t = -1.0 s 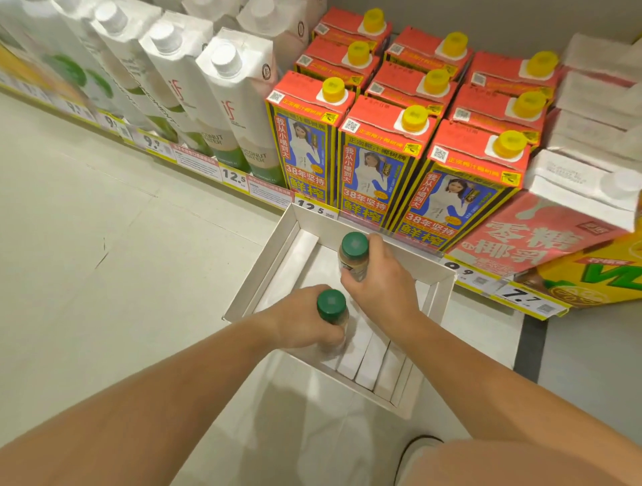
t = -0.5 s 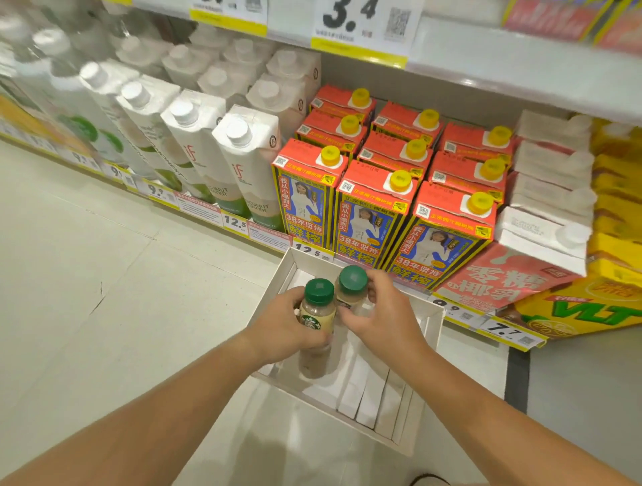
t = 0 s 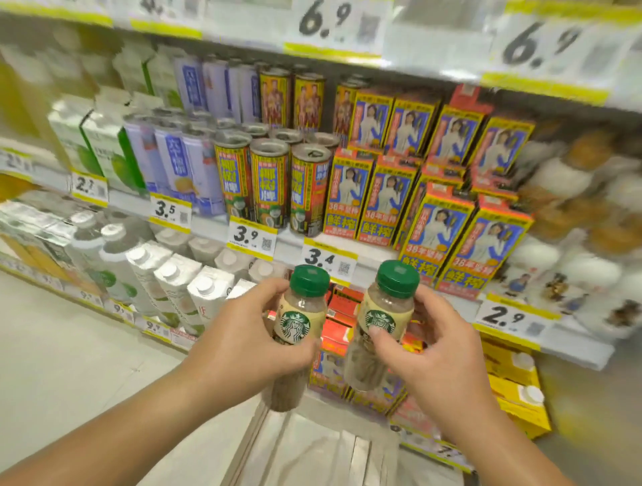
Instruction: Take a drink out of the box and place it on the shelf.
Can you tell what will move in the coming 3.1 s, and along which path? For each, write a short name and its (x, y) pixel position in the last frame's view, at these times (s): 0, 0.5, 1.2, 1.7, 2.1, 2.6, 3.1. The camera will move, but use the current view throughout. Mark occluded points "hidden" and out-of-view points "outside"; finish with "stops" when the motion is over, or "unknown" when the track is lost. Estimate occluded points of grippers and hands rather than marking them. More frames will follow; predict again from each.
Starbucks coffee bottle with green cap: (296, 339) outside outside outside outside outside outside
Starbucks coffee bottle with green cap: (379, 326) outside outside outside outside outside outside

